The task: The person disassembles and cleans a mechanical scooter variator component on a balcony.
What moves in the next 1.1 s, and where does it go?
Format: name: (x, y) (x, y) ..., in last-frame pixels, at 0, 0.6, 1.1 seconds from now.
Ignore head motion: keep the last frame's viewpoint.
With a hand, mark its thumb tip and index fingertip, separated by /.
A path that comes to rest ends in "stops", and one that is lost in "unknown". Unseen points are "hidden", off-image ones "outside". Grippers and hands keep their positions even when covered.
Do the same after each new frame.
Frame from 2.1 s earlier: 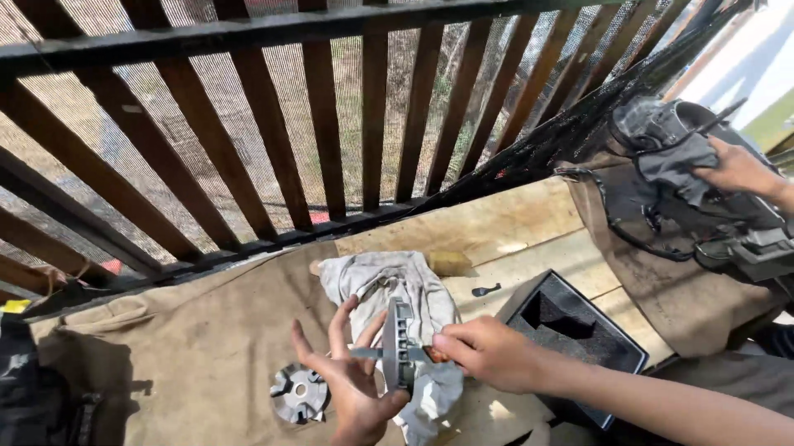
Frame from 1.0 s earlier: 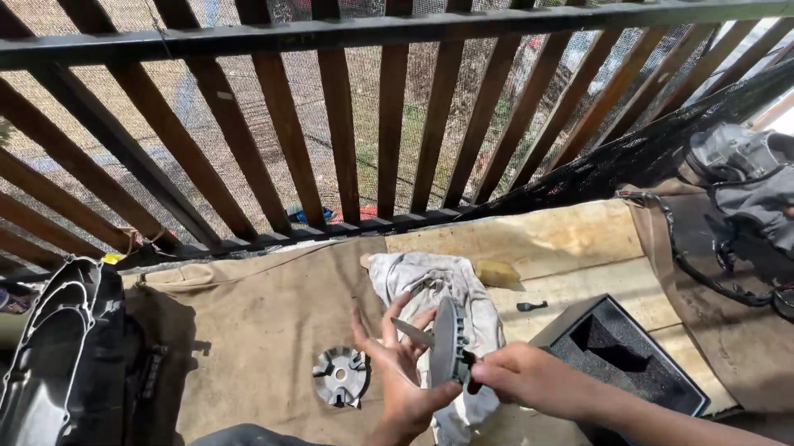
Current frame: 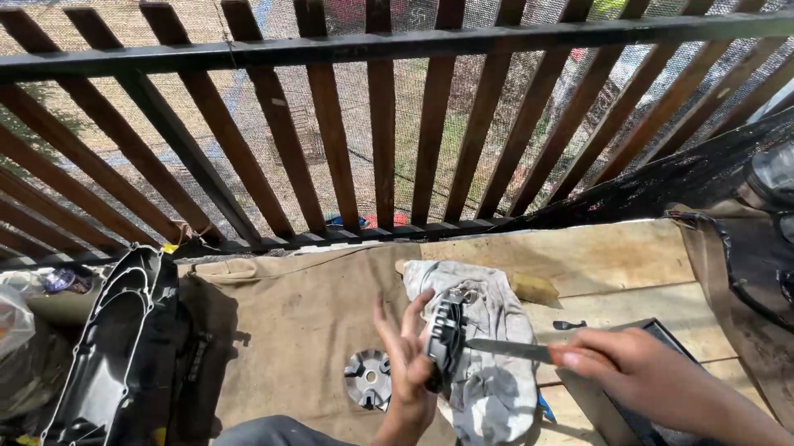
round metal variator pulley: (447, 343) (441, 342) (459, 355)
orange-handled knife: (546, 354) (560, 339) (549, 360)
left hand: (425, 357)/(380, 289) (391, 318)/(456, 295) (425, 356)/(473, 310)
right hand: (564, 363)/(557, 369) (608, 380)/(576, 338) (584, 391)/(565, 354)

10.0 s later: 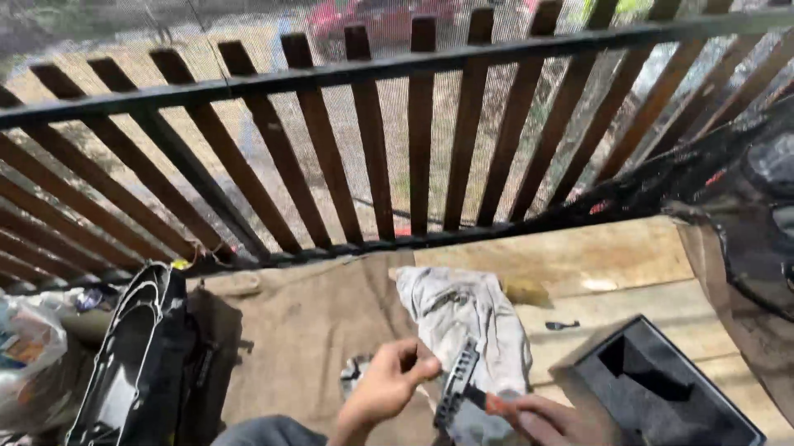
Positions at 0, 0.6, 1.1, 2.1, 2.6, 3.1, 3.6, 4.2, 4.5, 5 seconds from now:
round metal variator pulley: (457, 385) (439, 371) (419, 360) (426, 370) (432, 376) stops
orange-handled knife: (486, 401) (506, 413) (481, 401) (474, 413) (468, 406) (468, 414) (468, 422) (463, 411) (463, 407) (473, 419)
left hand: (436, 363)/(432, 369) (435, 370)/(430, 320) (378, 340)/(427, 333) (392, 347)/(435, 347) (397, 348)/(441, 352) (401, 355)/(435, 356) (425, 373)/(458, 351) (409, 353)/(442, 344) (406, 353)/(442, 341) (406, 361)/(448, 344)
right hand: (526, 413)/(515, 405) (516, 419)/(521, 425) (497, 428)/(496, 400) (492, 443)/(491, 406) (491, 438)/(486, 405) (490, 441)/(487, 410) (480, 444)/(478, 417) (477, 444)/(475, 409) (479, 440)/(481, 408) (487, 445)/(483, 410)

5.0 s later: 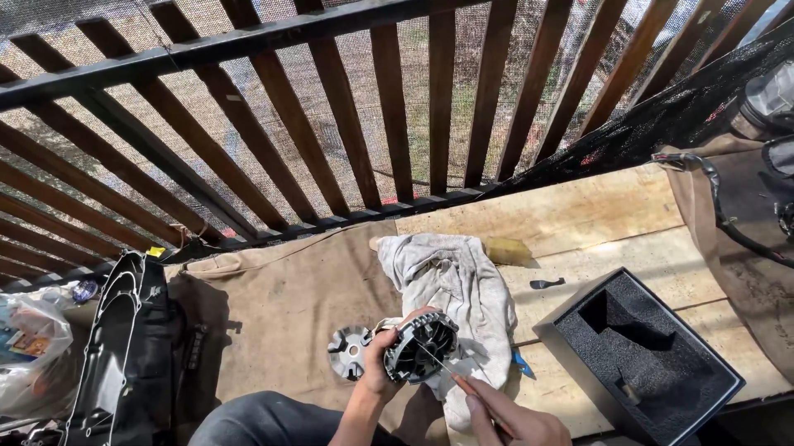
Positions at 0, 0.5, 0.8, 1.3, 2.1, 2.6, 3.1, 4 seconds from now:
right hand: (474, 406)/(470, 373) (469, 402)/(471, 377) (470, 403)/(474, 378) (479, 397)/(480, 371) (479, 391)/(482, 367) (477, 390)/(480, 367) (481, 398)/(479, 370) (487, 395)/(485, 376)

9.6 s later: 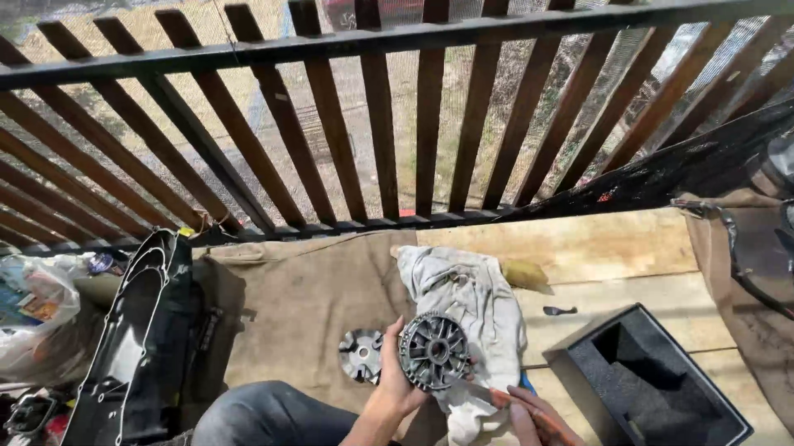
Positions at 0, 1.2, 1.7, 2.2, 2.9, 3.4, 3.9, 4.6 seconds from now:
left hand: (403, 317)/(448, 321) (393, 315)/(433, 311) (398, 317)/(437, 314) (403, 319)/(435, 320) (406, 324)/(433, 320) (410, 325)/(437, 328) (411, 326)/(438, 328) (407, 325)/(445, 327)

